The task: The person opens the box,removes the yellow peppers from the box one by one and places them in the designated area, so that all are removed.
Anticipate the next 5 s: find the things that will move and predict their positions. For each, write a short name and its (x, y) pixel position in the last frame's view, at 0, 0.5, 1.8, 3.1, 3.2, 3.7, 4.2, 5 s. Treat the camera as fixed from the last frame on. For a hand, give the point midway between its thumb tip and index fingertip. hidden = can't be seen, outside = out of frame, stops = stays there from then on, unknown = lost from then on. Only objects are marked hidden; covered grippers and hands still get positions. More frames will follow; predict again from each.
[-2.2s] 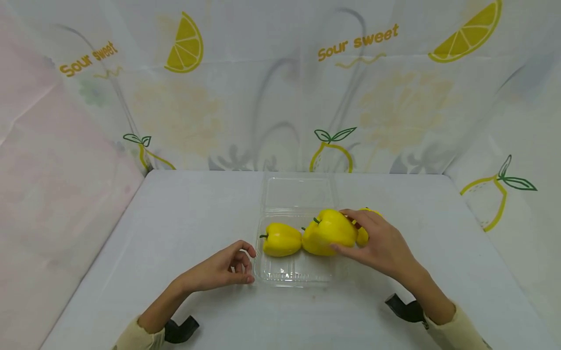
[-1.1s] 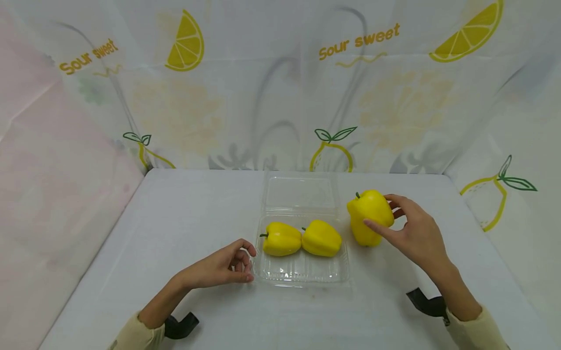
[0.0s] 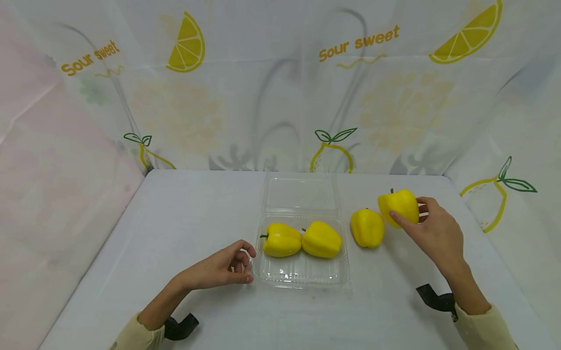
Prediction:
yellow bell pepper: (398, 208) (400, 215) (397, 225) stops
right hand: (402, 209) (404, 217) (399, 225) (374, 220) (370, 221) (351, 223) (339, 227) (322, 236)

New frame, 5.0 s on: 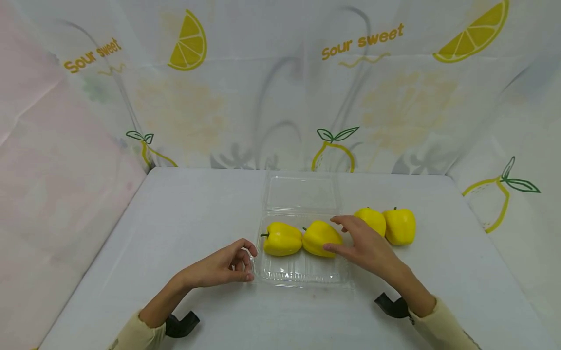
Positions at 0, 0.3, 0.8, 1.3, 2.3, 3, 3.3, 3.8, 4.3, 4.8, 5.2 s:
yellow bell pepper: (322, 238) (322, 238) (321, 238) (321, 239) (322, 239) (324, 237) (329, 234) (334, 232) (345, 230) (352, 231) (359, 233)
right hand: (323, 235) (319, 237) (316, 237) (316, 238) (315, 241) (318, 237) (322, 234) (328, 232) (339, 232) (346, 231) (352, 232)

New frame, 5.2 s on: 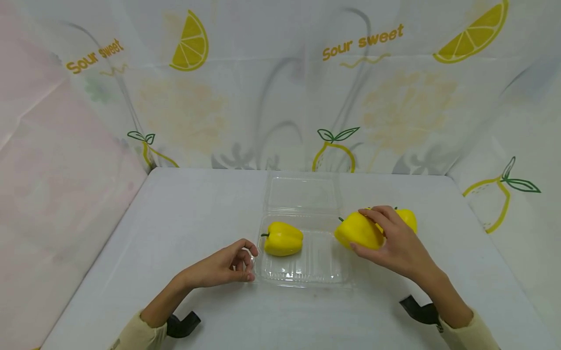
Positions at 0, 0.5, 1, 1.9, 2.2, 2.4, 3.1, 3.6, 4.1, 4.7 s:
yellow bell pepper: (359, 232) (368, 236) (372, 240) (381, 249) (381, 252) (382, 254) (377, 264) stops
right hand: (353, 231) (362, 236) (367, 240) (375, 249) (374, 250) (375, 252) (373, 260) (370, 260) (371, 260) (365, 245)

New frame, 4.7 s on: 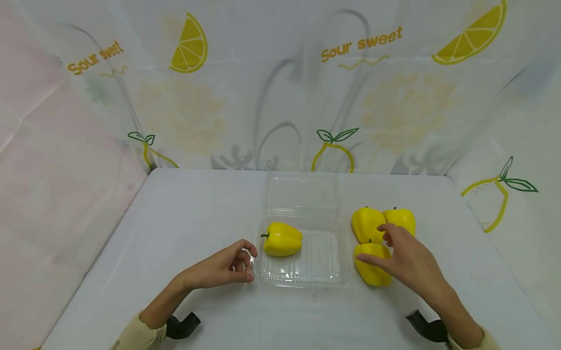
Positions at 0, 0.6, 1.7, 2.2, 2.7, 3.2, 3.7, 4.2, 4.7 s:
yellow bell pepper: (282, 239) (282, 239) (282, 239) (282, 239) (282, 239) (282, 241) (282, 241) (283, 242) (293, 242)
right hand: (364, 244) (341, 240) (299, 238) (291, 240) (284, 242) (279, 242) (279, 242) (280, 244) (291, 244)

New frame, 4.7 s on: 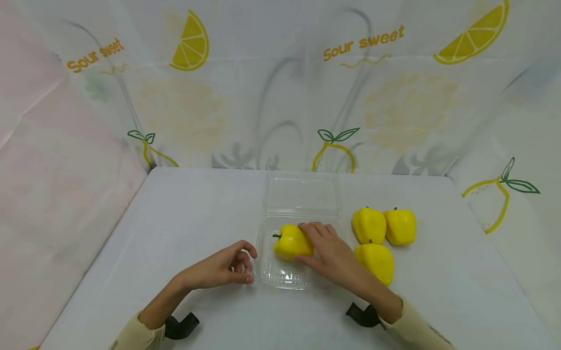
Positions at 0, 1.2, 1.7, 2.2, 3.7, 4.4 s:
yellow bell pepper: (294, 242) (323, 237) (335, 234) (347, 233) (391, 233) (411, 239)
right hand: (291, 244) (322, 239) (335, 235) (349, 235) (394, 238) (411, 241)

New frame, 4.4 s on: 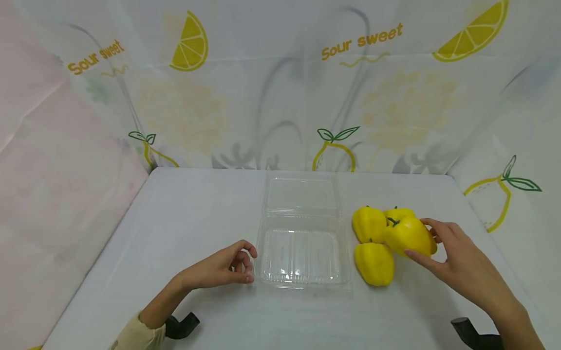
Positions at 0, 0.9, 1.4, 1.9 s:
yellow bell pepper: (410, 238) (420, 249) (420, 255) hidden
right hand: (410, 240) (423, 251) (421, 255) unknown

